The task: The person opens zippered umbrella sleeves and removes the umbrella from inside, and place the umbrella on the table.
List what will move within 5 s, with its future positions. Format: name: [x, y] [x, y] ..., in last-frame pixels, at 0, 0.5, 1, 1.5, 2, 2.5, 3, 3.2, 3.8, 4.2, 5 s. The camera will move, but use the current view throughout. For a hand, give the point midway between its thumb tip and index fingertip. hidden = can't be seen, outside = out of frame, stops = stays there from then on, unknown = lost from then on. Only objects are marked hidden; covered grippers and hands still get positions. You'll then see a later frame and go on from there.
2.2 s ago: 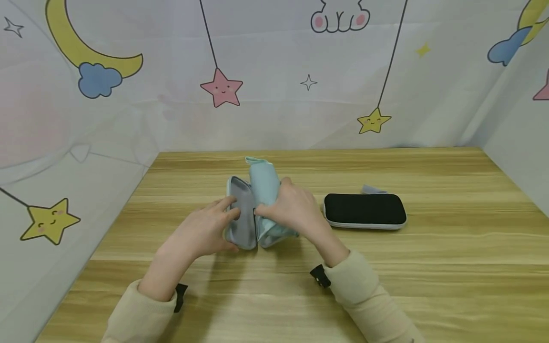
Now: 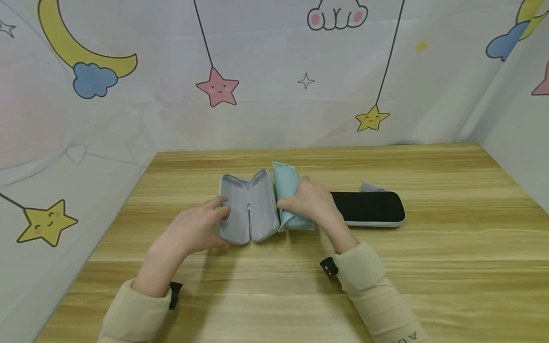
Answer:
left hand: [224, 233] [224, 232] [224, 232] [224, 233] [224, 233] [225, 232] [227, 233] [229, 231] [233, 222] [245, 217] [271, 210]
right hand: [286, 197] [283, 204] [285, 202] [287, 199] [284, 201] [289, 203] [295, 194] [298, 188] [310, 192] [318, 192] [335, 194]

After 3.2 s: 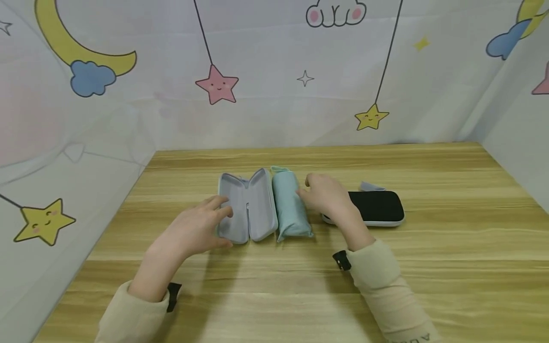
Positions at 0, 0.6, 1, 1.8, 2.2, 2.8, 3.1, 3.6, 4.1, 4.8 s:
left hand: [227, 230] [231, 221] [243, 216] [269, 209] [285, 210] [304, 213] [314, 215] [331, 215] [336, 213] [344, 213]
right hand: [297, 187] [309, 191] [317, 191] [333, 193] [336, 194] [347, 196] [352, 194] [366, 193] [379, 190] [385, 191]

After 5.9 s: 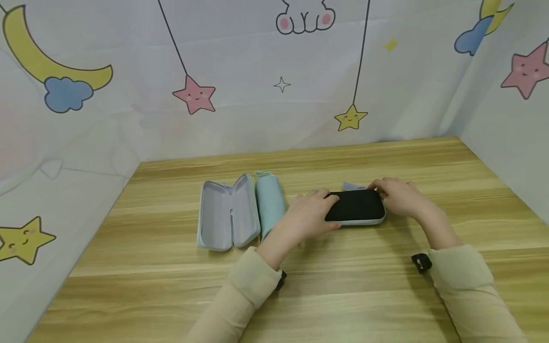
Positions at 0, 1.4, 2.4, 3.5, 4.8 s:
right hand: [367, 190] [361, 195] [365, 197] [369, 198] [373, 201]

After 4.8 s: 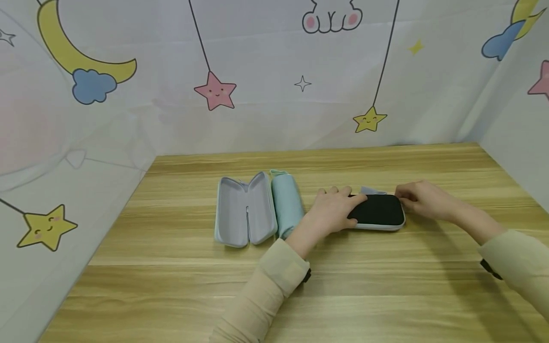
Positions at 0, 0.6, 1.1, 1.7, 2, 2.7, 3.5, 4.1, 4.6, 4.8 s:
right hand: [391, 201] [395, 203] [397, 208] [400, 210] [400, 211] [401, 214] [403, 219] [403, 223] stops

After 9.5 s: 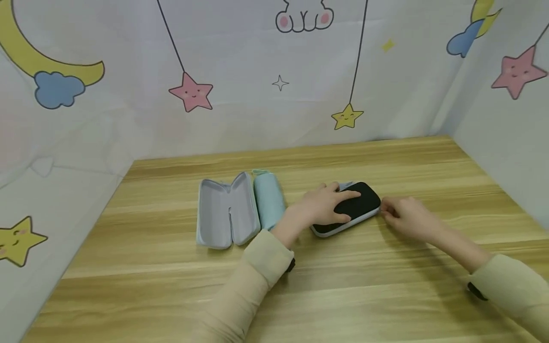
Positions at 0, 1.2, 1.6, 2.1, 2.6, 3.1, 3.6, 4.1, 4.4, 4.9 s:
right hand: [377, 215] [375, 213] [375, 213] [371, 209] [369, 207] [366, 206] [364, 206] stops

